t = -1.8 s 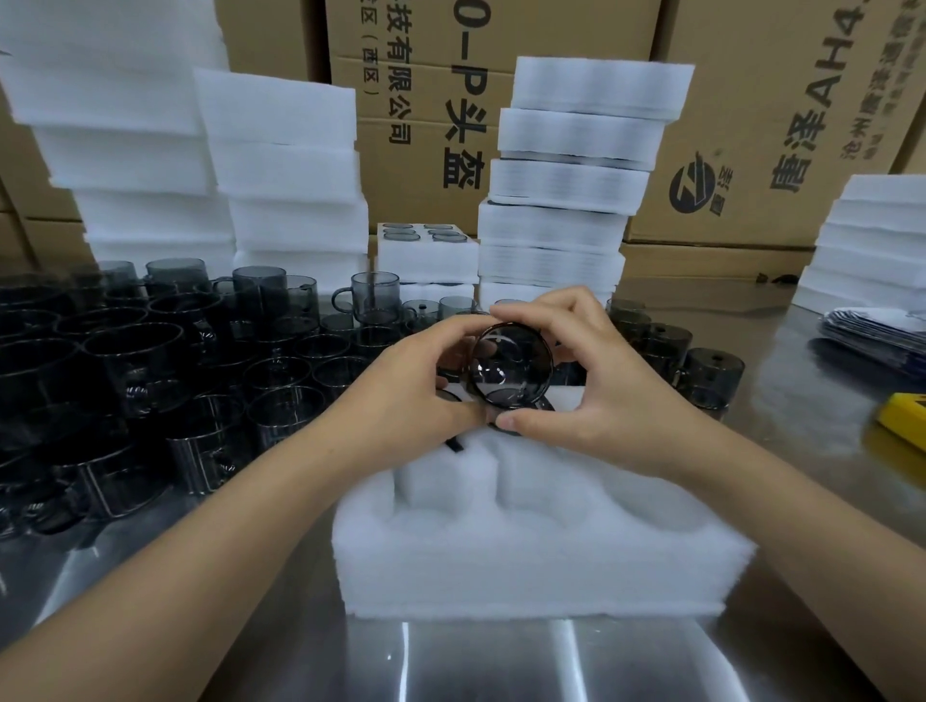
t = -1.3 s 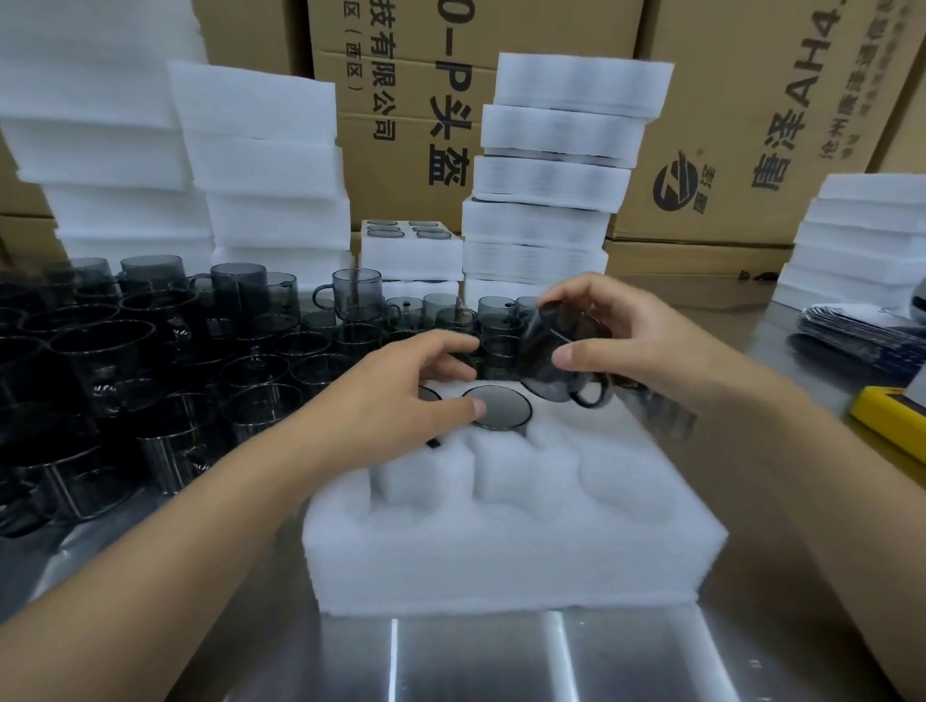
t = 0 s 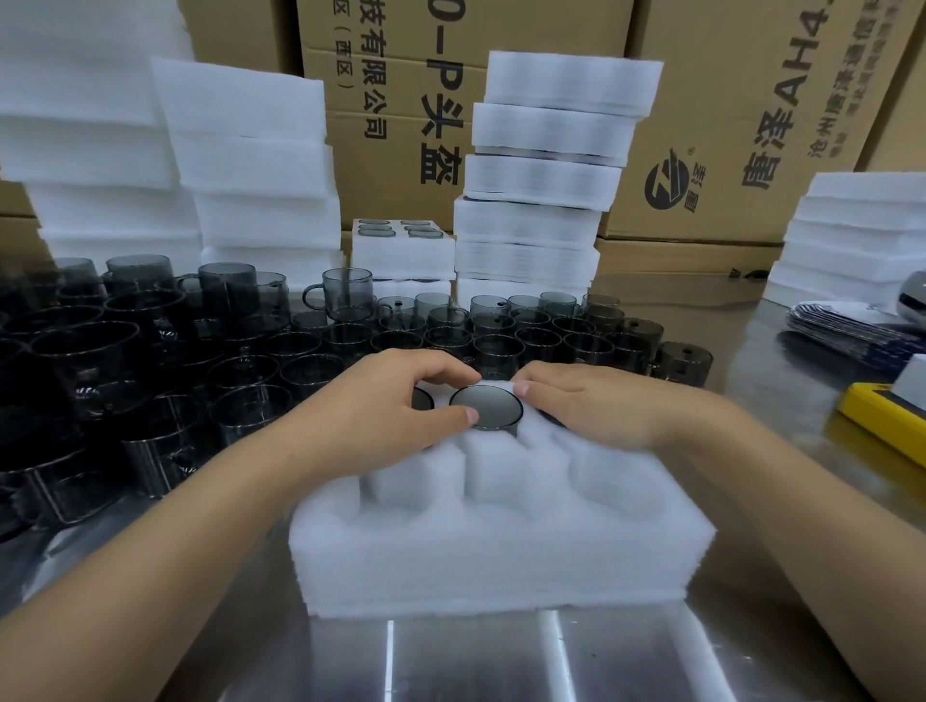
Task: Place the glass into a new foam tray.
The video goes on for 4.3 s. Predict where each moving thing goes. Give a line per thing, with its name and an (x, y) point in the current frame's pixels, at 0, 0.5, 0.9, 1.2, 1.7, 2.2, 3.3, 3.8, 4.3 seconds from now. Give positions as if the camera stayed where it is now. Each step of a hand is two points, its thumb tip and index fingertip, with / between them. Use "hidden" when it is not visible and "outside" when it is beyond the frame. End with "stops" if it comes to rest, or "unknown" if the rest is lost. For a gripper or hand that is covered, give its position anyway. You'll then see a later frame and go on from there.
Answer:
smoky glass mug: (681, 366) (681, 366) (681, 366) (680, 373) (693, 363) (473, 290) (478, 339) (459, 336) (371, 454)
left hand: (482, 412)/(493, 379) (484, 411)/(494, 383) (480, 409)/(489, 383) (480, 410)/(489, 384) (478, 407)/(488, 382) (438, 304)/(463, 320) (450, 352)/(448, 298) (421, 331)/(434, 313) (364, 376)/(399, 370)
right hand: (512, 381)/(513, 412) (505, 357)/(506, 407) (658, 302)/(653, 314) (663, 357)/(696, 367) (691, 349)/(696, 345) (493, 288)/(511, 286) (482, 381)/(473, 279) (461, 387)/(454, 290) (377, 472)/(399, 439)

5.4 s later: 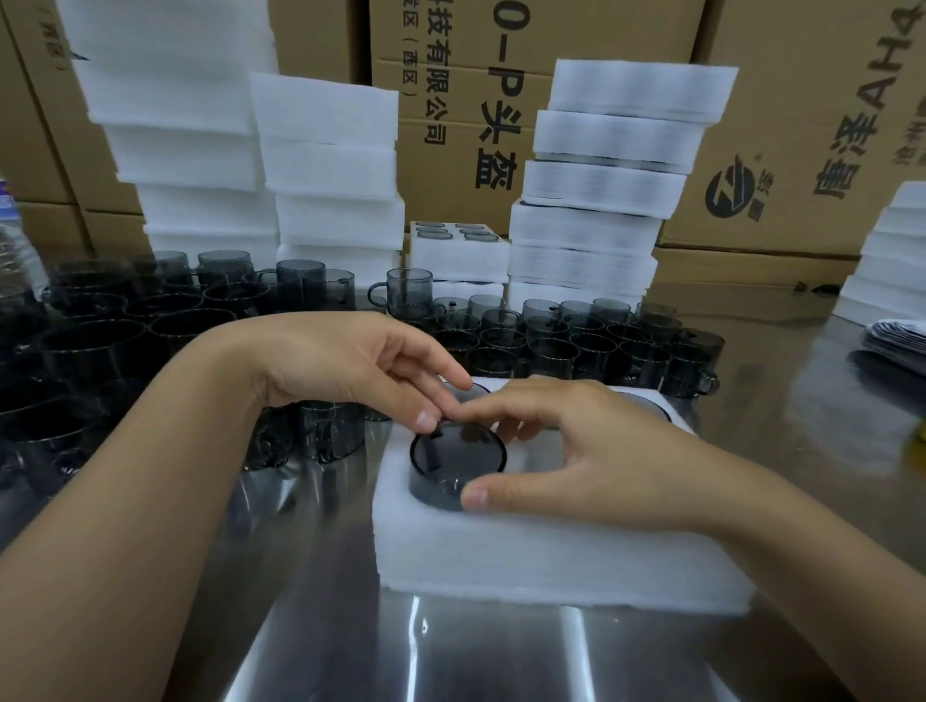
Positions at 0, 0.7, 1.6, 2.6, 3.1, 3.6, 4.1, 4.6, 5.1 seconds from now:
smoky glass mug: (684, 372) (684, 372) (685, 373) (658, 289) (544, 331) (550, 341) (534, 331) (533, 349) (551, 337)
left hand: (425, 433)/(469, 395) (478, 427)/(496, 398) (506, 381)/(522, 382) (505, 382)/(520, 386) (514, 367)/(516, 276) (559, 371)/(536, 302) (540, 375)/(533, 301) (549, 415)/(529, 297) (556, 385)/(538, 300)
right hand: (453, 505)/(431, 418) (474, 483)/(459, 451) (706, 401)/(693, 359) (677, 321)/(673, 289) (581, 365)/(566, 328) (586, 358)/(568, 334) (563, 368)/(549, 301) (534, 398)/(531, 300) (548, 394)/(552, 301)

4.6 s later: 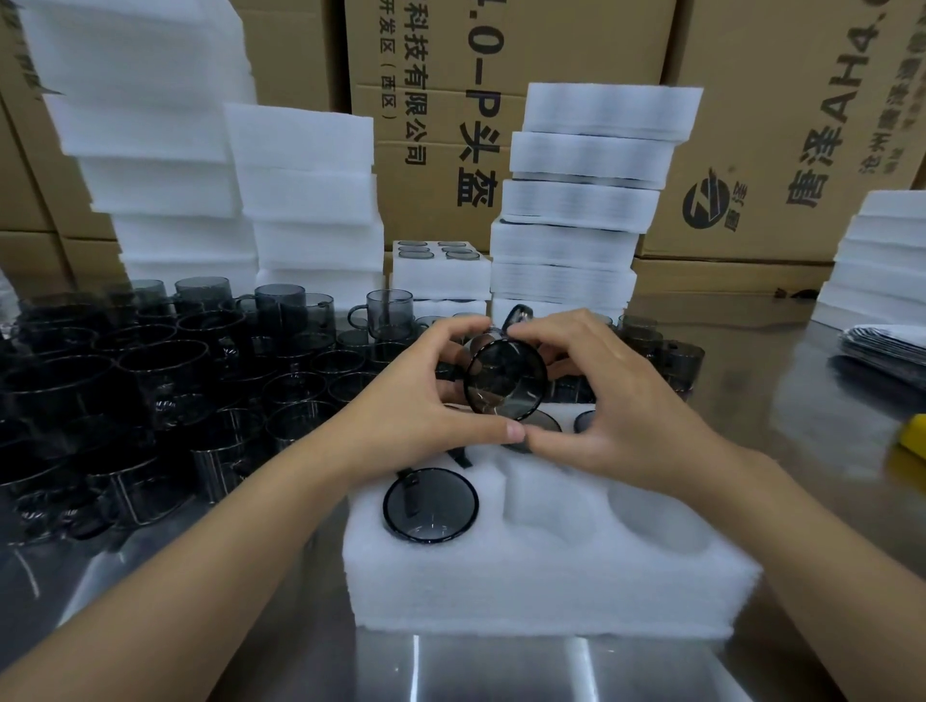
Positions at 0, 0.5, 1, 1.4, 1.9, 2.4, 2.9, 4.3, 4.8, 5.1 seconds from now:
smoky glass mug: (505, 375) (520, 363) (553, 458) (553, 486) (553, 489) (548, 497) (549, 509) stops
smoky glass mug: (680, 365) (680, 365) (680, 365) (680, 365) (680, 365) (680, 365) (680, 365) (678, 370) (683, 297) (582, 281)
left hand: (526, 439)/(503, 320) (529, 411)/(512, 323) (493, 354)/(500, 322) (507, 356)/(523, 350) (519, 458)/(511, 361) (520, 473)/(522, 381) (520, 530)/(524, 394) (521, 534)/(535, 408) (529, 458)/(528, 393) (514, 383)/(504, 337)
right hand: (510, 422)/(504, 324) (522, 420)/(522, 326) (583, 480)/(519, 401) (596, 514)/(513, 440) (530, 408)/(505, 391) (527, 454)/(495, 422) (526, 517)/(493, 400) (676, 379)/(693, 363) (673, 312)/(687, 305) (577, 305)/(601, 299)

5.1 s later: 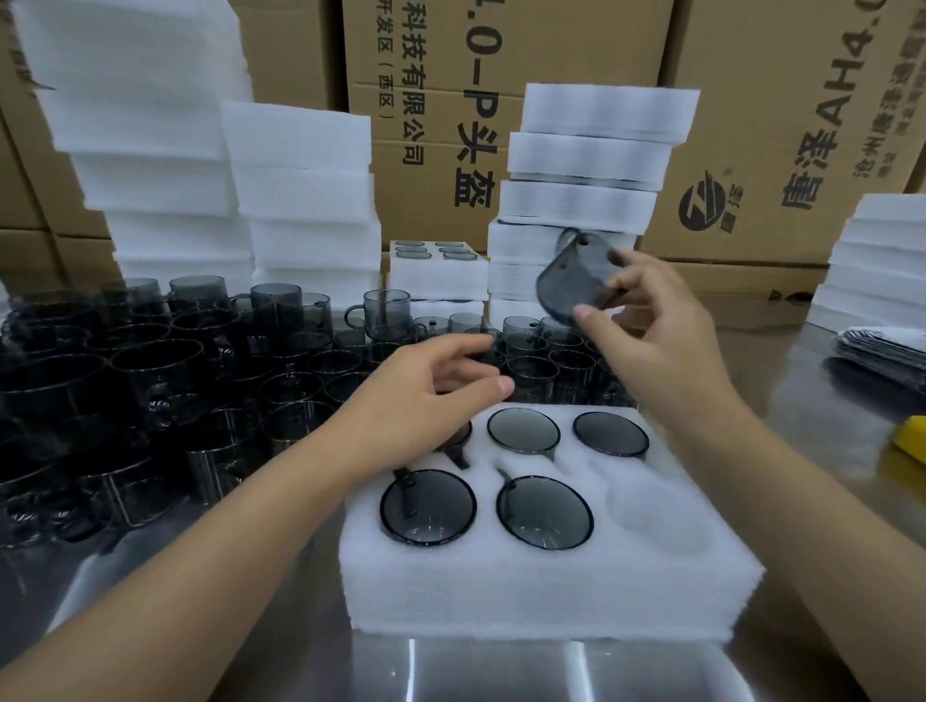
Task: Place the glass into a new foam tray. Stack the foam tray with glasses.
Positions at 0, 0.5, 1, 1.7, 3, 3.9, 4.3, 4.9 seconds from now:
smoky glass mug: (611, 434) (611, 434) (611, 434) (611, 434) (611, 434) (612, 434) (682, 379) hidden
smoky glass mug: (428, 508) (428, 508) (428, 508) (428, 508) hidden (425, 504) (435, 444) hidden
smoky glass mug: (544, 512) (544, 512) (544, 512) (544, 512) (544, 512) (541, 510) (567, 451) hidden
smoky glass mug: (580, 281) (506, 360) (508, 379) (541, 361) (664, 503) (654, 511) (728, 454) hidden
white six-slot foam tray: (543, 527) (543, 527) (543, 527) (543, 527) (543, 527) (537, 526) (589, 485) (460, 114)
left hand: (512, 383)/(502, 337) (492, 371)/(475, 333) (498, 398)/(487, 337) (521, 373)/(511, 333) (645, 600)/(688, 486) (428, 396)/(489, 368) (360, 300)/(395, 274) (363, 322)/(378, 290)
right hand: (575, 305)/(599, 300) (515, 402)/(508, 338) (517, 420)/(504, 295) (534, 411)/(510, 318) (673, 479)/(664, 438) (737, 502)/(654, 544) (751, 469)/(750, 471) (485, 140)/(496, 112)

